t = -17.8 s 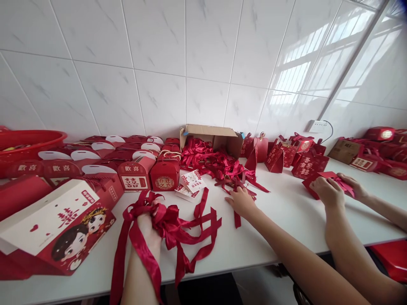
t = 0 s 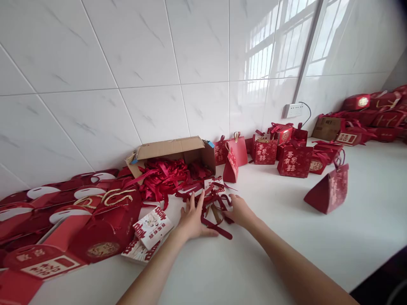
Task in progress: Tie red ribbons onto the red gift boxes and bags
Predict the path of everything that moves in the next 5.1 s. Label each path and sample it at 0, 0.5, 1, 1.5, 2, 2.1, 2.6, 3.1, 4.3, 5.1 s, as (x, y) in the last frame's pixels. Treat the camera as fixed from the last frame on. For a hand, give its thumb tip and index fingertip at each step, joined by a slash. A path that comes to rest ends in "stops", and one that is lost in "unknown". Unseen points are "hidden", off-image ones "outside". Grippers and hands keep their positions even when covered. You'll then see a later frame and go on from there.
pile of dark red handle straps: (214, 210) (212, 208) (210, 208) (208, 207) (211, 199) (211, 194) (204, 188) (206, 188) (204, 191) (204, 191)
single small printed card: (214, 183) (214, 183) (210, 180) (195, 161) (185, 167) stops
left hand: (216, 235)/(202, 192) (220, 223)/(206, 191) unknown
right hand: (225, 213)/(225, 201) (226, 179)/(224, 178) (214, 174)/(217, 175) (198, 165)/(198, 162) (233, 184)/(231, 177) (237, 182)/(234, 179) (235, 188)/(232, 180) (217, 197)/(217, 189) (225, 217)/(233, 199) (168, 225)/(168, 221)

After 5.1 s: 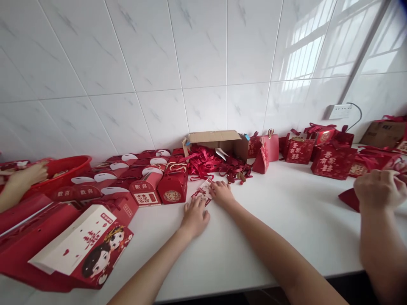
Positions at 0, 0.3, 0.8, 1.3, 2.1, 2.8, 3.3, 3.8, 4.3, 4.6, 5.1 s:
stack of red and white printed cards: (202, 194) (206, 190) (219, 168) (221, 162) (224, 154) stops
gift box with cartoon wedding couple: (86, 246) (86, 246) (86, 246) (86, 246) (86, 255) (191, 205) (194, 212) (195, 213) (193, 214) (190, 214) (175, 214)
single red handle strap with gold stud: hidden hidden hidden hidden hidden hidden hidden hidden hidden (231, 177) (199, 245)
left hand: (205, 211)/(207, 201) (202, 211)/(204, 197) (200, 210)/(200, 192) (200, 216)/(204, 196) (71, 239)/outside (183, 188)/(161, 176) (185, 196)/(183, 197) (186, 198)/(183, 203) (186, 198)/(183, 203) (182, 198)/(180, 201) (167, 217)/(165, 204)
right hand: (210, 189)/(209, 188) (210, 193)/(213, 182) (223, 168)/(225, 165) unknown

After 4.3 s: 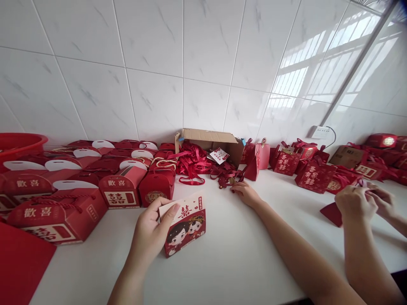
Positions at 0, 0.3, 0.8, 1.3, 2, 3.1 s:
gift box with cartoon wedding couple: (184, 224) (181, 222) (171, 227) stops
single red handle strap with gold stud: hidden (227, 182) (216, 282) (214, 299) (188, 292) (186, 229)
left hand: (180, 204)/(174, 209) (175, 202)/(170, 206) (160, 231)/(161, 213) (174, 251)/(187, 252) (170, 249)/(189, 248) (181, 235)/(185, 234)
right hand: (243, 192)/(239, 186) (229, 185)/(228, 189) (209, 247)/(213, 239) (198, 258)/(200, 252) (196, 267)/(200, 259) (193, 230)/(186, 230)

